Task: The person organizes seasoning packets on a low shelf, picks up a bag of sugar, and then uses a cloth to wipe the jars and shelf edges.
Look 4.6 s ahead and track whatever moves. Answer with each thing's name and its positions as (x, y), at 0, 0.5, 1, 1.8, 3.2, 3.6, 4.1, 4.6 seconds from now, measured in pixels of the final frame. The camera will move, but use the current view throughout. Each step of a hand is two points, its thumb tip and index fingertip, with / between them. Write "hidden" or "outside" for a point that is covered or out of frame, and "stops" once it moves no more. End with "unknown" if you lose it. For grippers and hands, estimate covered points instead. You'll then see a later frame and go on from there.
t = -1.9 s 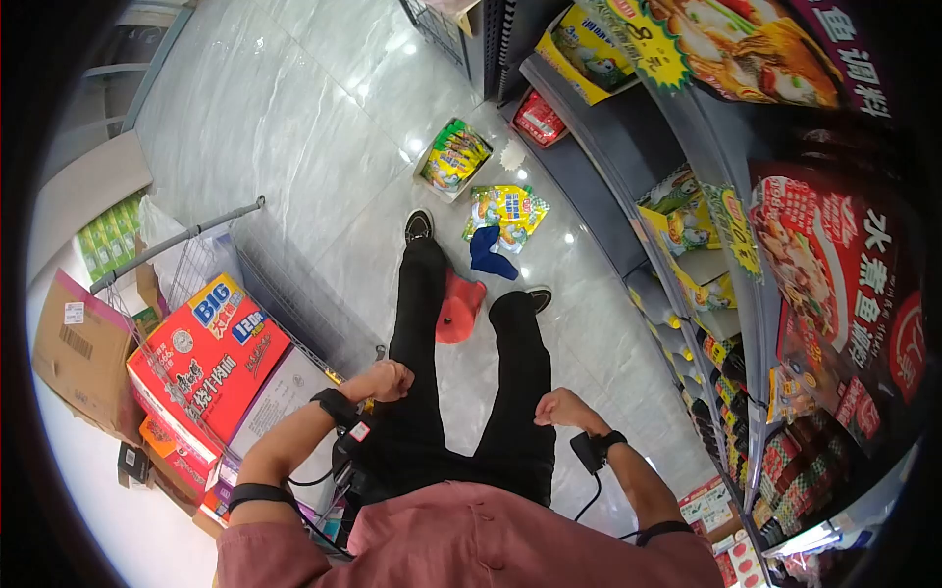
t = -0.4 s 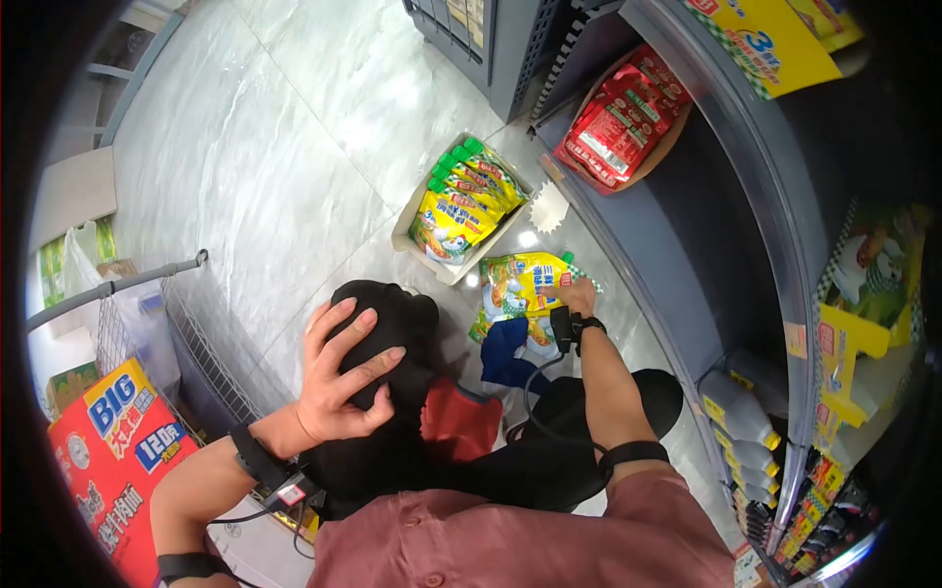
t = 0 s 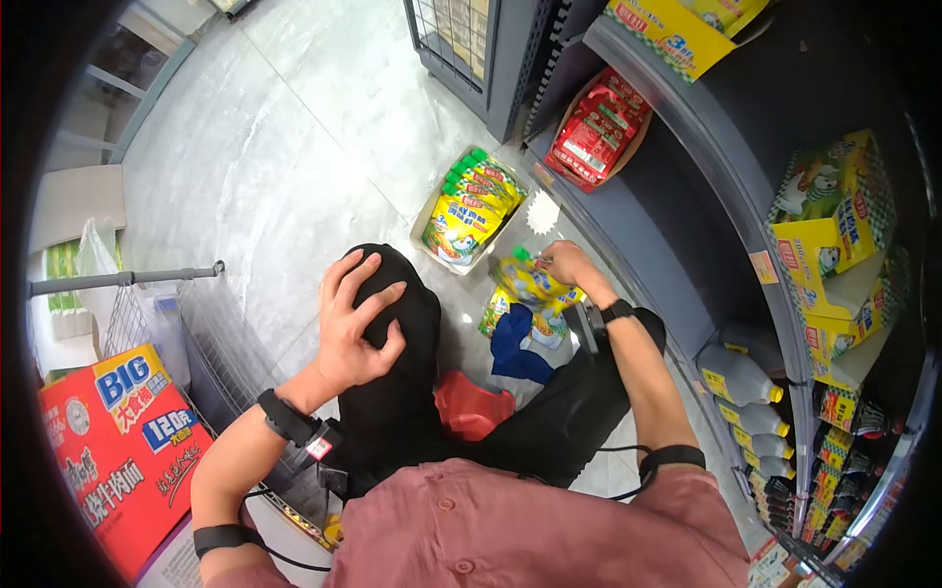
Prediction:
yellow seasoning pouch with green cap: (536, 284) (469, 215) (460, 222) (462, 216) hidden hidden hidden hidden
bunch of yellow seasoning pouches with green caps: (527, 319) (527, 319) (527, 319) (527, 319) (516, 309) (504, 325) (481, 347) (437, 235)
left hand: (389, 323)/(400, 289) (353, 311)/(351, 279) (359, 318)/(360, 284) (362, 312)/(366, 278) (358, 304)/(361, 270) (359, 306)/(359, 275) (354, 309)/(354, 278) (347, 312)/(349, 281)
right hand: (542, 266)/(542, 261) (499, 205)/(493, 192) (472, 219)/(471, 199) (467, 211)/(493, 205) (524, 295)/(538, 269) (518, 308)/(528, 276) (505, 340)/(496, 329) (480, 197)/(485, 183)

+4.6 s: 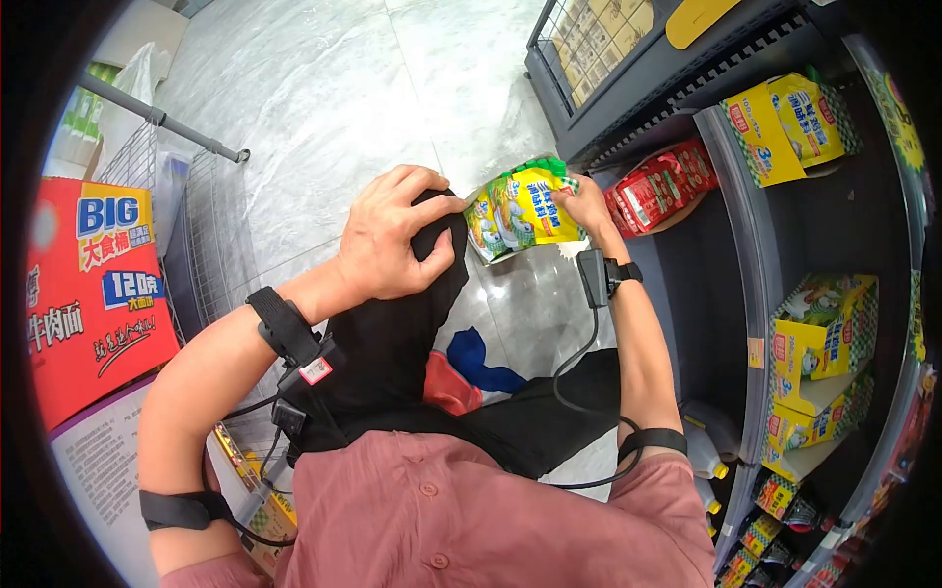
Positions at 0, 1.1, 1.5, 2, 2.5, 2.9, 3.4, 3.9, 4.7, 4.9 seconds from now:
bunch of yellow seasoning pouches with green caps: (530, 209) (510, 204) (516, 209) (510, 212) (503, 217) hidden hidden hidden hidden hidden
right hand: (548, 198)/(553, 189) (540, 205)/(544, 202) (558, 194)/(571, 182) (555, 206)/(560, 208) (520, 218)/(521, 209) (521, 216)/(535, 218) (523, 205)/(542, 199) (505, 238)/(508, 228) (496, 230)/(495, 258) (500, 239)/(511, 244)

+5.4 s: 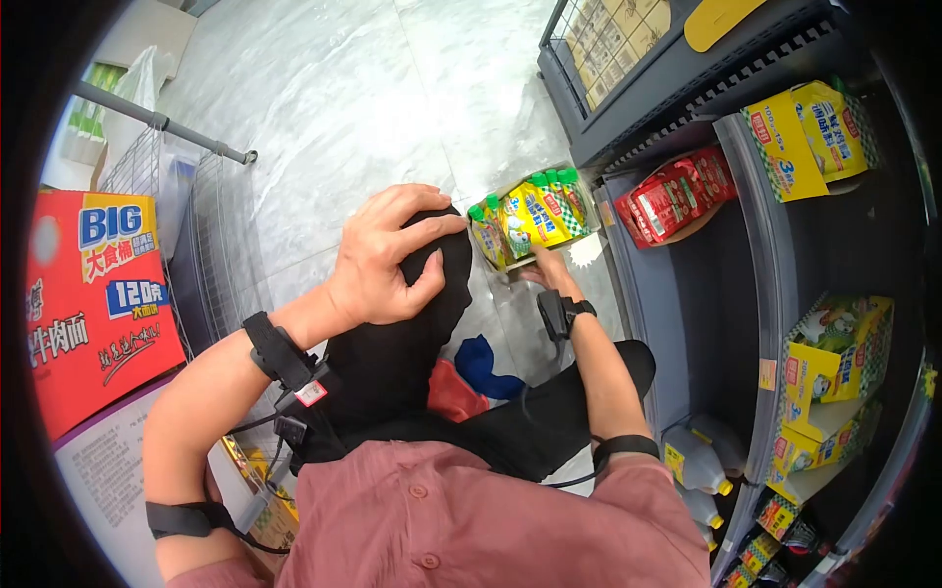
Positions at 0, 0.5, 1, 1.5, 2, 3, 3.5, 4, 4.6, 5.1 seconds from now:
yellow display box of seasoning pouches: (531, 220) (546, 236) (783, 291) (834, 264) (864, 257) (836, 239) stops
cardboard tray of red packets: (676, 197) (676, 197) (676, 197) (676, 197) (676, 197) (676, 197) (672, 194) (686, 247) (681, 251) (678, 249)
left hand: (428, 256)/(459, 225) (435, 257)/(465, 224) (442, 267)/(466, 240) (440, 271)/(462, 241) (446, 271)/(469, 243) (439, 266)/(468, 237) (446, 266)/(481, 232) (439, 266)/(470, 230) (482, 299)/(515, 273) (461, 338)/(495, 310)
right hand: (531, 245)/(528, 249) (567, 271)/(562, 260) (802, 372)/(792, 348) (859, 329)/(849, 312) (806, 305)/(803, 289) (655, 260)/(657, 235) (645, 270)/(648, 243) (656, 312)/(666, 307) (644, 281)/(676, 282) (650, 275)/(677, 284)

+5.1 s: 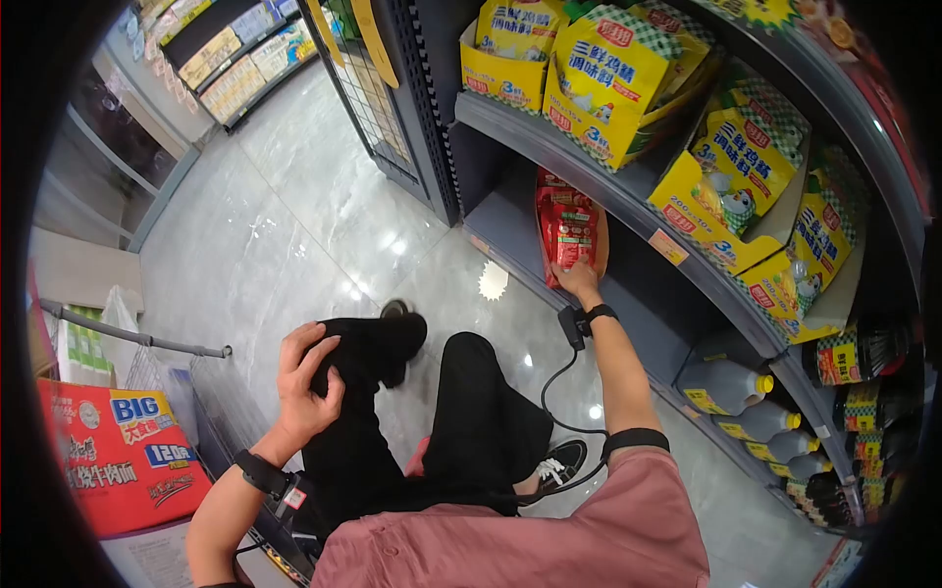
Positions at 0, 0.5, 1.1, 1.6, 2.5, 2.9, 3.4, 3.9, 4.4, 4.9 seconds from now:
cardboard tray of red packets: (573, 232) (573, 232) (573, 232) (573, 232) (571, 225) (607, 259) (600, 267) stops
stack of red seasoning packets: hidden (567, 245) (563, 239) (570, 239) (568, 243) (597, 272) (586, 289) (582, 289) (581, 283) (591, 288)
left hand: (329, 372)/(333, 343) (321, 353)/(327, 321) stops
right hand: (551, 265)/(587, 254) (583, 258)/(589, 260) (572, 253)/(579, 249) (568, 258)/(583, 252) (585, 267)/(592, 268) (614, 299)/(611, 299) (599, 299)/(596, 285) (594, 302)/(578, 277) (607, 307)/(599, 288) (575, 283)/(629, 284)

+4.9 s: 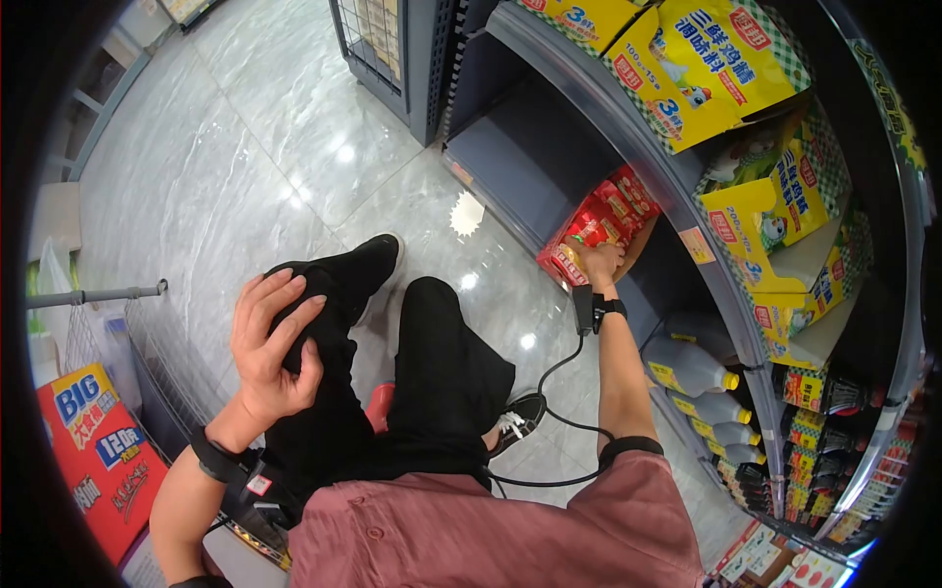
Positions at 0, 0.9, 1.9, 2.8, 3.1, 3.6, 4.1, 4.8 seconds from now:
stack of red seasoning packets: (583, 248) (598, 251) (503, 303) (479, 297) (475, 303) (479, 301) (485, 307) (478, 316)
red seasoning packet: hidden hidden (584, 251) (612, 245) (582, 247) (588, 240) (498, 299) hidden
left hand: (301, 346)/(314, 302) (343, 337)/(353, 307) (504, 304)/(503, 288) (486, 273)/(487, 267) (482, 284)/(484, 278) (487, 280)/(488, 276) (509, 274)/(505, 278) (489, 290)/(490, 283)
right hand: (568, 240)/(622, 252) (601, 248)/(621, 246) (574, 255)/(591, 260) (531, 296)/(521, 277) (571, 246)/(582, 257) (591, 238)/(599, 250) (500, 323)/(507, 323) (544, 271)/(554, 264)

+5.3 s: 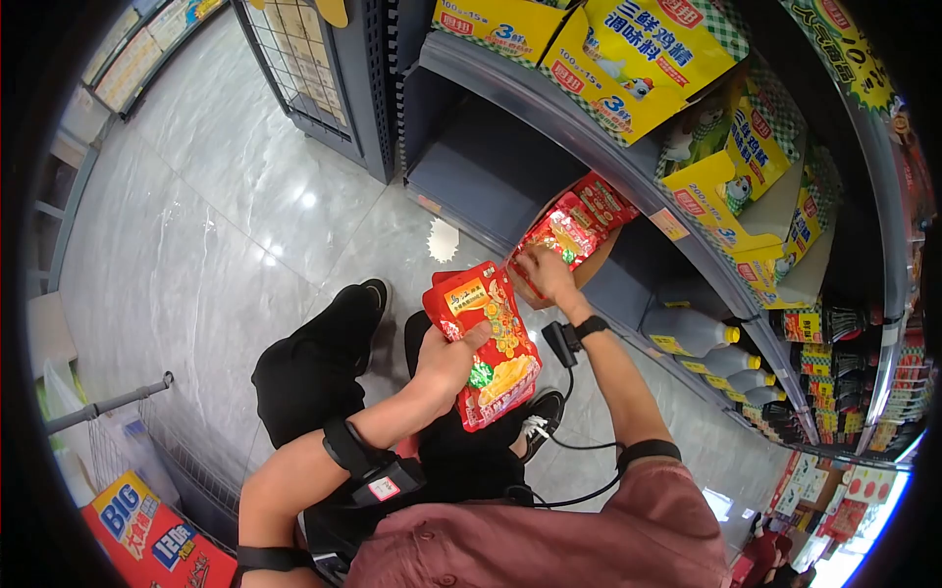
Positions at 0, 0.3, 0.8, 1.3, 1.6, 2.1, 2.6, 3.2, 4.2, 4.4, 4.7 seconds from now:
stack of red seasoning packets: (483, 345) (485, 343) (487, 344) (495, 345) (503, 352) (497, 353) (527, 316) (516, 318) (485, 343) stops
small bunch of red seasoning packets: (556, 247) (544, 257) (578, 255) (518, 351) hidden hidden hidden hidden hidden hidden hidden
left hand: (484, 322)/(483, 317) (488, 322)/(485, 314) (490, 323)/(486, 314) (519, 342)/(501, 315) (513, 341)/(502, 320) (509, 344)/(498, 322) (490, 292)/(516, 285) (484, 287)/(505, 289) (491, 335)/(479, 317) stops
right hand: (519, 266)/(524, 254) (556, 270)/(533, 230) (587, 249)/(586, 236) (516, 338)/(520, 293) (535, 254)/(546, 253) (552, 266)/(556, 262) (566, 375)/(554, 345) (561, 419)/(551, 401) (531, 278)/(543, 263) (539, 269)/(545, 249) (547, 261)/(550, 262)

